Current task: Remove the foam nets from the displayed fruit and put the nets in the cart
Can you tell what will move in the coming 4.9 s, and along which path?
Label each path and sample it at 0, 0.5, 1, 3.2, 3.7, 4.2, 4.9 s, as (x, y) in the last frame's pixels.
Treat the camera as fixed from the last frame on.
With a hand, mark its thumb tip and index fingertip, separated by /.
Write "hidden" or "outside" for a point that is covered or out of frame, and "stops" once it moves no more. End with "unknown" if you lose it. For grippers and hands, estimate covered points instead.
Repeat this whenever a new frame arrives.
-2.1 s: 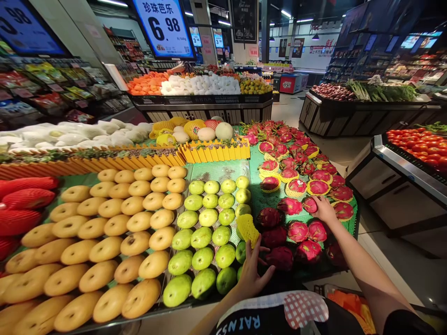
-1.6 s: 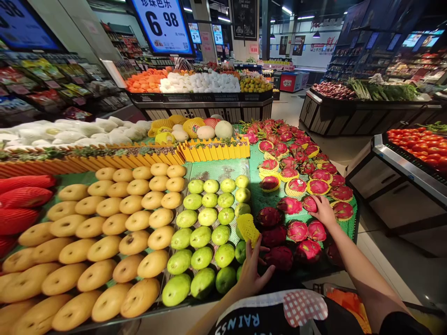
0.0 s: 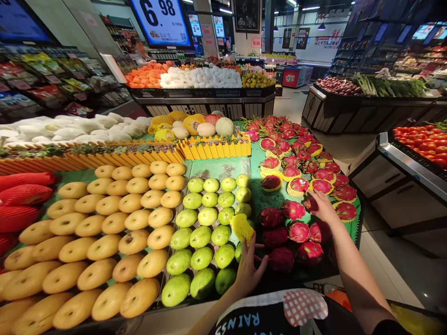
pink dragon fruit: (346, 210) (346, 210) (347, 210) (346, 257) stops
pink dragon fruit: (271, 181) (271, 181) (271, 181) (271, 181) (273, 182) (270, 179) (309, 247)
yellow foam net: (272, 189) (272, 189) (272, 189) (272, 189) (280, 181) (278, 179) (330, 260)
left hand: (264, 256)/(256, 234) (264, 257)/(256, 234) (263, 256)/(256, 235) (300, 298)/(306, 295) (277, 190)/(274, 179) (280, 183)/(273, 178) (317, 277)/(313, 235)
right hand: (311, 213)/(307, 192) (312, 213)/(308, 197) (323, 206)/(325, 199) outside (342, 281)/(363, 273) (345, 278)/(361, 269) (333, 260)/(333, 254)

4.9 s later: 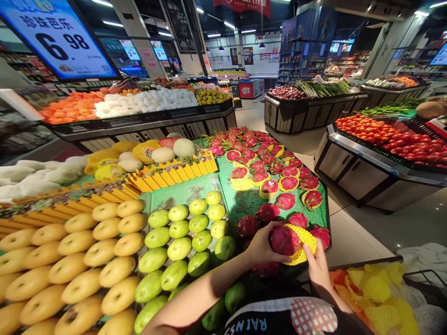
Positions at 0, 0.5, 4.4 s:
pink dragon fruit: (284, 240) (248, 195) (272, 191)
yellow foam net: (302, 245) (334, 243) hidden
left hand: (292, 264)/(284, 228) (255, 205)/(247, 192) (273, 201)/(274, 190)
right hand: (304, 243)/(305, 239) (343, 243)/(342, 239) (331, 247)/(326, 236)

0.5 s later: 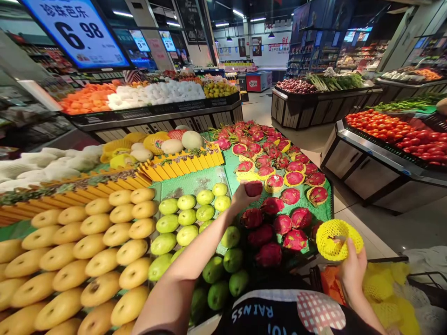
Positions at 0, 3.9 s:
pink dragon fruit: (254, 189) (280, 186)
left hand: (260, 198)/(252, 185) (278, 196)/(280, 185)
right hand: (348, 239)/(346, 236) (335, 242)/(330, 232)

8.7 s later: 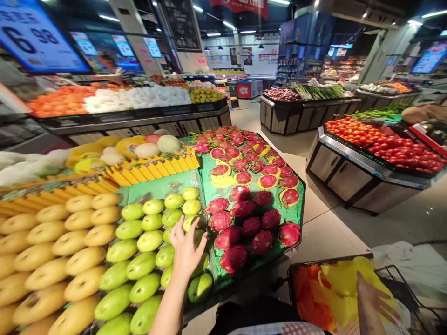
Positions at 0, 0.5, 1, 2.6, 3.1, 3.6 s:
left hand: (205, 232)/(200, 220) (157, 246)/(153, 234) (40, 308)/(82, 314) (207, 229)/(211, 229) (207, 223)/(210, 224) (176, 236)/(182, 236)
right hand: (354, 268)/(373, 278) (312, 234)/(333, 243) (265, 205)/(284, 197) unknown

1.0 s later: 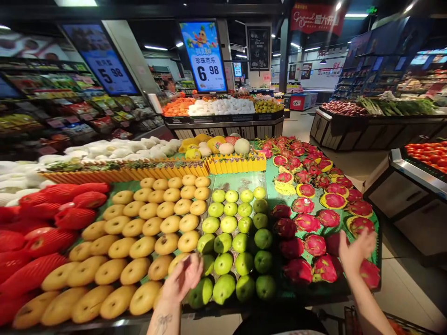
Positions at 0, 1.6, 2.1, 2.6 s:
left hand: (190, 254)/(202, 269) (291, 237)/(287, 236) (292, 230)/(288, 231) (267, 233)/(263, 233)

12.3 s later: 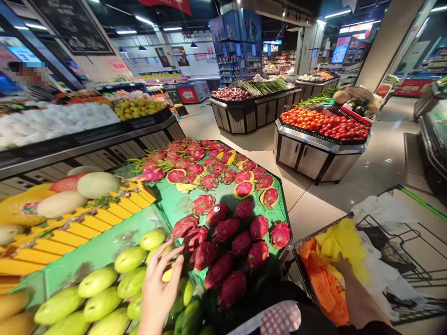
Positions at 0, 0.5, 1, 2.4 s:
pink dragon fruit: (270, 197) (270, 197) (270, 197) (253, 242)
yellow foam net: (263, 198) (263, 198) (263, 198) (239, 248)
left hand: (183, 256)/(184, 250) (196, 253)/(198, 246) (180, 275)/(184, 267) (226, 255)/(228, 261)

